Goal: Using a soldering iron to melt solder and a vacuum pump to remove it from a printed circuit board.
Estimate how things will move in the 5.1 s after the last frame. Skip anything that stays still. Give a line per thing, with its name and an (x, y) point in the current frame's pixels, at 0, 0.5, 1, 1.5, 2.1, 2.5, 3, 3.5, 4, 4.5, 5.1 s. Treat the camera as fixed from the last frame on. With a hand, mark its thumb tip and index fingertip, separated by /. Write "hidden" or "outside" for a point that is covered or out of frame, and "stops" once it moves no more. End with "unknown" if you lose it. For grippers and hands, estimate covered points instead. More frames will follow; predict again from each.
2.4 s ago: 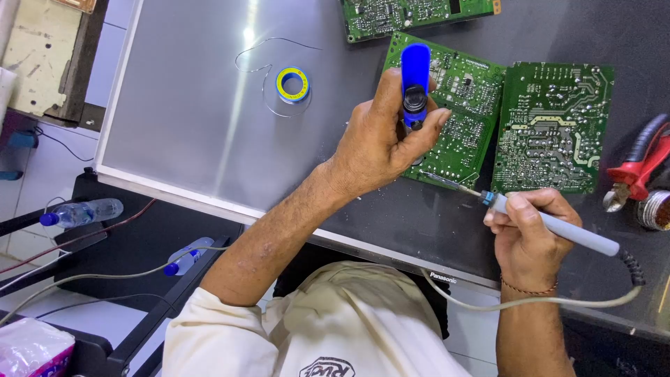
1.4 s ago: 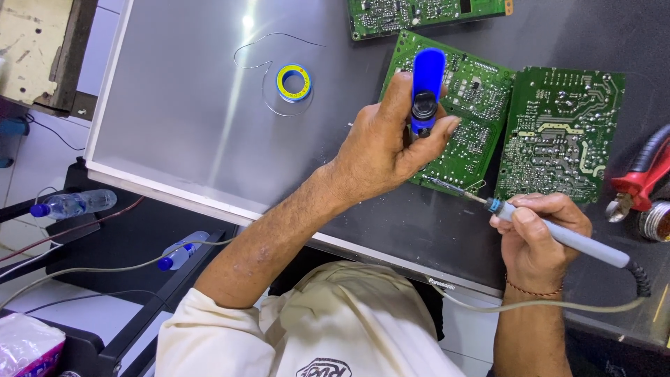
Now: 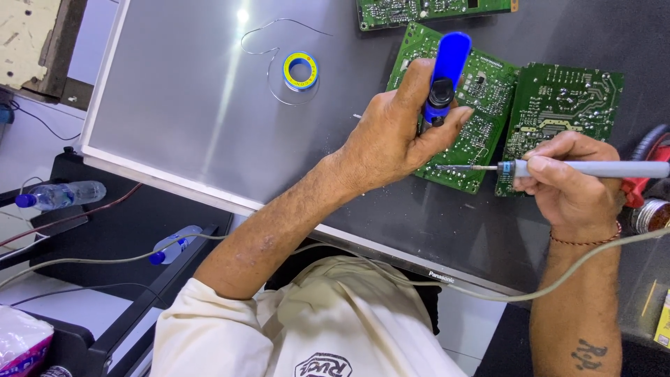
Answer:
blue desoldering pump: (439, 101) (438, 102) (437, 103) (436, 101) (439, 103) (435, 108) (432, 109) (430, 110) (431, 111) (412, 101) (428, 115)
gray-handled soldering iron: (555, 169) (555, 169) (553, 168) (556, 174) (524, 232) (517, 239) stops
left hand: (466, 117)/(440, 94) (465, 119)/(442, 94) (465, 118)/(443, 92) (464, 116)/(451, 83) (470, 119)/(454, 89) (470, 120)/(449, 94) (466, 120)/(446, 93) (465, 122)/(445, 94) (465, 123)/(446, 94) (445, 116)/(433, 78) (460, 130)/(443, 90)
right hand: (534, 164)/(537, 160) (532, 162)/(531, 159) (531, 161)/(531, 159) (531, 168)/(538, 164) (510, 215)/(517, 220) (503, 224)/(509, 226) stops

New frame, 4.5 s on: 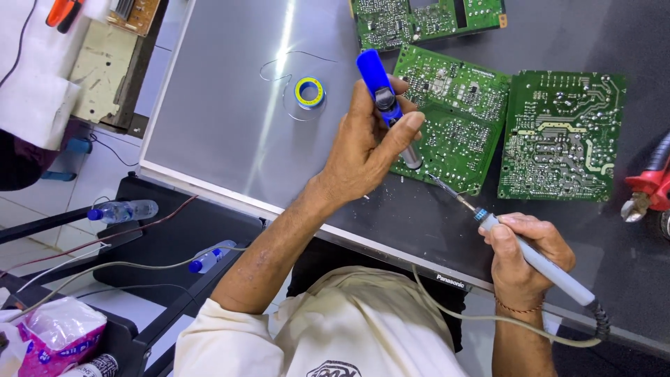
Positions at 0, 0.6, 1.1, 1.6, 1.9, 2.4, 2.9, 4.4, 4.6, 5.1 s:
blue desoldering pump: (387, 109) (402, 119) (406, 126) (407, 125) (352, 117) (361, 130) (375, 136) stops
left hand: (415, 119)/(405, 89) (430, 131)/(415, 98) (432, 139)/(419, 106) (431, 138)/(421, 112) (374, 118)/(361, 97) (388, 139)/(372, 111) (404, 145)/(388, 120) (407, 148)/(388, 122) stops
right hand: (498, 223)/(504, 228) (501, 225)/(507, 226) (499, 224)/(506, 225) (507, 229)/(513, 229) (514, 232)/(518, 229) (501, 225)/(506, 225) (501, 225)/(507, 226) (510, 232)/(516, 233) stops

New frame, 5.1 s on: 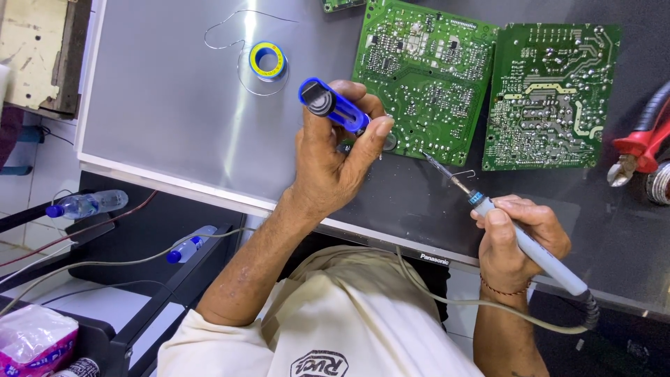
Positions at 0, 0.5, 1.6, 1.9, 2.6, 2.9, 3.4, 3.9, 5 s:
blue desoldering pump: (349, 115) (350, 116) (350, 116) (347, 110) (329, 74) (339, 84) (385, 65) (384, 89) (379, 97)
left hand: (383, 125)/(358, 91) (384, 126)/(360, 94) (384, 126)/(359, 91) (383, 124)/(358, 89) (313, 63)/(362, 64) (294, 38)/(366, 125) (381, 35)/(410, 0) (425, 102)/(397, 53) (415, 106)/(389, 62)

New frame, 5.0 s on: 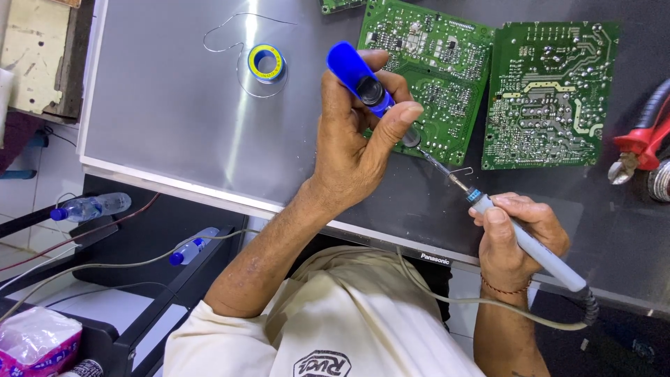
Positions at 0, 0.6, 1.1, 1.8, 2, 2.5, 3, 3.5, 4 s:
blue desoldering pump: (376, 97) (382, 98) (348, 88) (335, 103) (345, 103) (354, 106) (356, 106) (323, 69) (337, 81)
left hand: (411, 106)/(385, 63) (416, 106)/(391, 64) (373, 83)/(350, 54) (365, 103)/(340, 70) (378, 103)/(352, 72) (390, 112)/(366, 79) (390, 115)/(368, 82) (320, 51)/(340, 20) (303, 42)/(410, 47)

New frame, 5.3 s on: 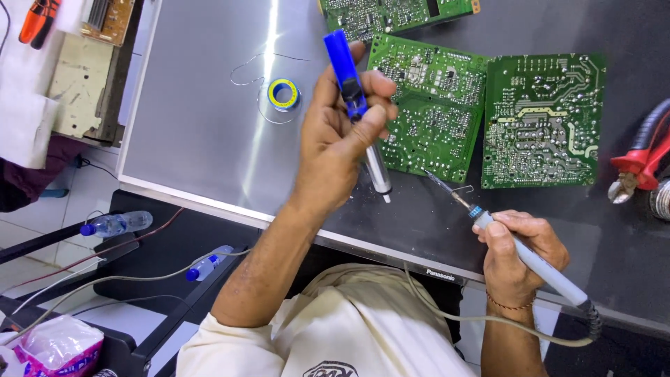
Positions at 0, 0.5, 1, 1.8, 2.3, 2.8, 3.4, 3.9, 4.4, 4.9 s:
blue desoldering pump: (357, 109) (360, 105) (318, 106) (294, 97) (305, 111) (319, 67) (296, 75) (292, 76) (290, 81) (295, 81)
left hand: (382, 111)/(361, 50) (386, 116)/(385, 89) (313, 90)/(343, 128) (287, 106)/(328, 100) (318, 120)/(338, 135) (320, 67)/(367, 60) (280, 50)/(334, 47) (276, 53)/(316, 53) (273, 61)/(306, 56) (271, 55)/(317, 51)

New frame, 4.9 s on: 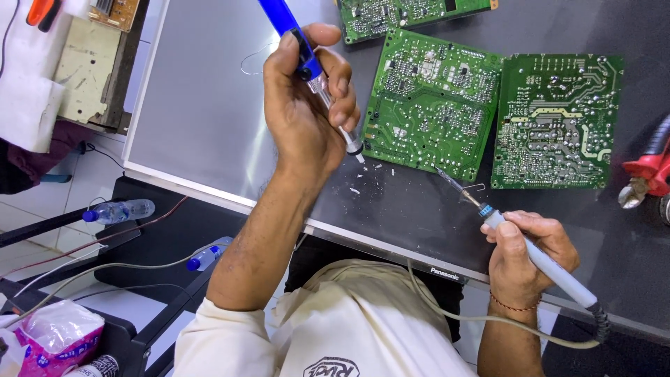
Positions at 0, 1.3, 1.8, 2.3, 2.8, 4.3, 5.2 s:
blue desoldering pump: (311, 71) (400, 110) (403, 113) (405, 114) (407, 116) (386, 123) (332, 151)
left hand: (288, 43)/(335, 40) (432, 117)/(418, 104) (435, 121)/(421, 107) (435, 121)/(422, 107) (437, 126)/(423, 106) (412, 124)/(410, 114) (351, 151)/(352, 140)
right hand: (506, 224)/(512, 221) (506, 224)/(513, 225) (506, 224)/(513, 224) (507, 223)/(514, 223) (505, 225)/(513, 225) (522, 228)/(530, 229) (505, 225)/(510, 223)

